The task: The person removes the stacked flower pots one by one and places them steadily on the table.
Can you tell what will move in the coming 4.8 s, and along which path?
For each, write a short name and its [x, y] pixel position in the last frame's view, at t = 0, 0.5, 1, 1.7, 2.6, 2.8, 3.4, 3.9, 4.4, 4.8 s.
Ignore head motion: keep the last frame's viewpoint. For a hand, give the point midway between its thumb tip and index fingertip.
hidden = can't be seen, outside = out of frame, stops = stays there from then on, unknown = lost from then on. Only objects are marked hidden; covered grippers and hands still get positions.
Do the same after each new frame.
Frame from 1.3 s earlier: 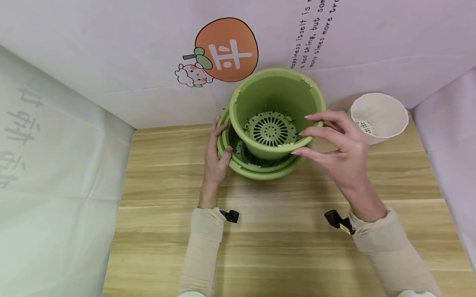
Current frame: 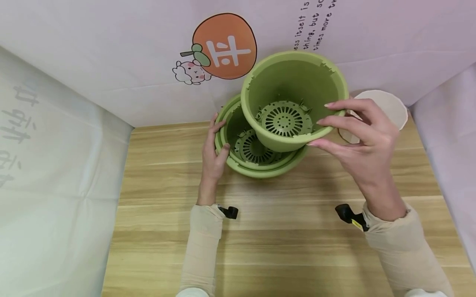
small green flower pot: [293, 101] [300, 99] [307, 97] [330, 93] [348, 90] [355, 89] [366, 86] [376, 88] [374, 95] [369, 103]
right hand: [321, 132] [329, 130] [336, 128] [357, 124] [374, 119] [381, 118] [387, 118] [395, 118] [392, 123] [391, 130]

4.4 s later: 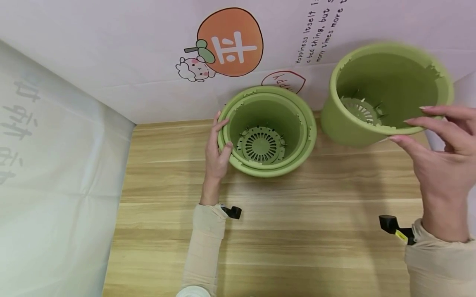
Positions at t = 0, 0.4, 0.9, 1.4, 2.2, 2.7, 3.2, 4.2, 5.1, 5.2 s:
small green flower pot: [386, 95] [380, 104] [374, 113] [370, 120] [361, 128] [358, 132] [353, 138] [346, 144] stops
right hand: [405, 125] [403, 132] [394, 141] [391, 146] [378, 156] [374, 160] [366, 165] [359, 171] [356, 173] [354, 170]

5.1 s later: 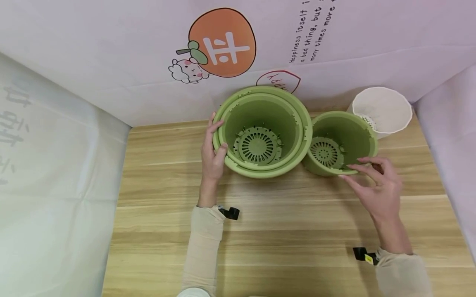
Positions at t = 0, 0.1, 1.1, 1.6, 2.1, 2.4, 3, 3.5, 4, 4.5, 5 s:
left hand: [228, 134] [229, 134] [228, 135] [232, 145] [235, 147] [236, 149] [239, 153] stops
right hand: [352, 172] [350, 169] [347, 148] [329, 143] [317, 141] [311, 141] [305, 139] stops

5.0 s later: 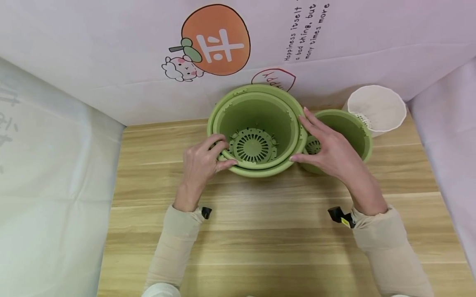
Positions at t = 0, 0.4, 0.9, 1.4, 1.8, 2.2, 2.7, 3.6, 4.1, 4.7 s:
medium green flower pot: [256, 130] [255, 130] [254, 131] [253, 131] [252, 130] [251, 128] [251, 124] [252, 122] [252, 121] [251, 118]
left hand: [236, 154] [234, 157] [234, 161] [235, 163] [235, 161] [235, 160] [232, 157] [237, 151] [236, 149] [232, 146]

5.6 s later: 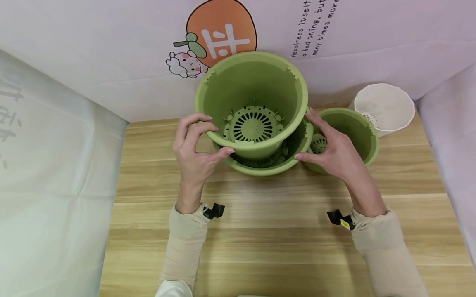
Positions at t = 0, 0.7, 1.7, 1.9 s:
medium green flower pot: [251, 106] [251, 98] [243, 92] [236, 88]
left hand: [228, 139] [227, 137] [215, 141] [210, 140]

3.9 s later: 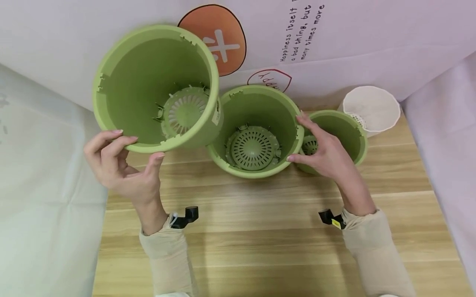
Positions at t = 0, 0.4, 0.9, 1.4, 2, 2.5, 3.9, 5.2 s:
medium green flower pot: [160, 90] [148, 93] [138, 97] [135, 103] [148, 110] [153, 117] [167, 134] [170, 139]
left hand: [151, 146] [143, 149] [135, 153] [139, 155] [151, 155] [159, 156] [174, 162] [178, 169]

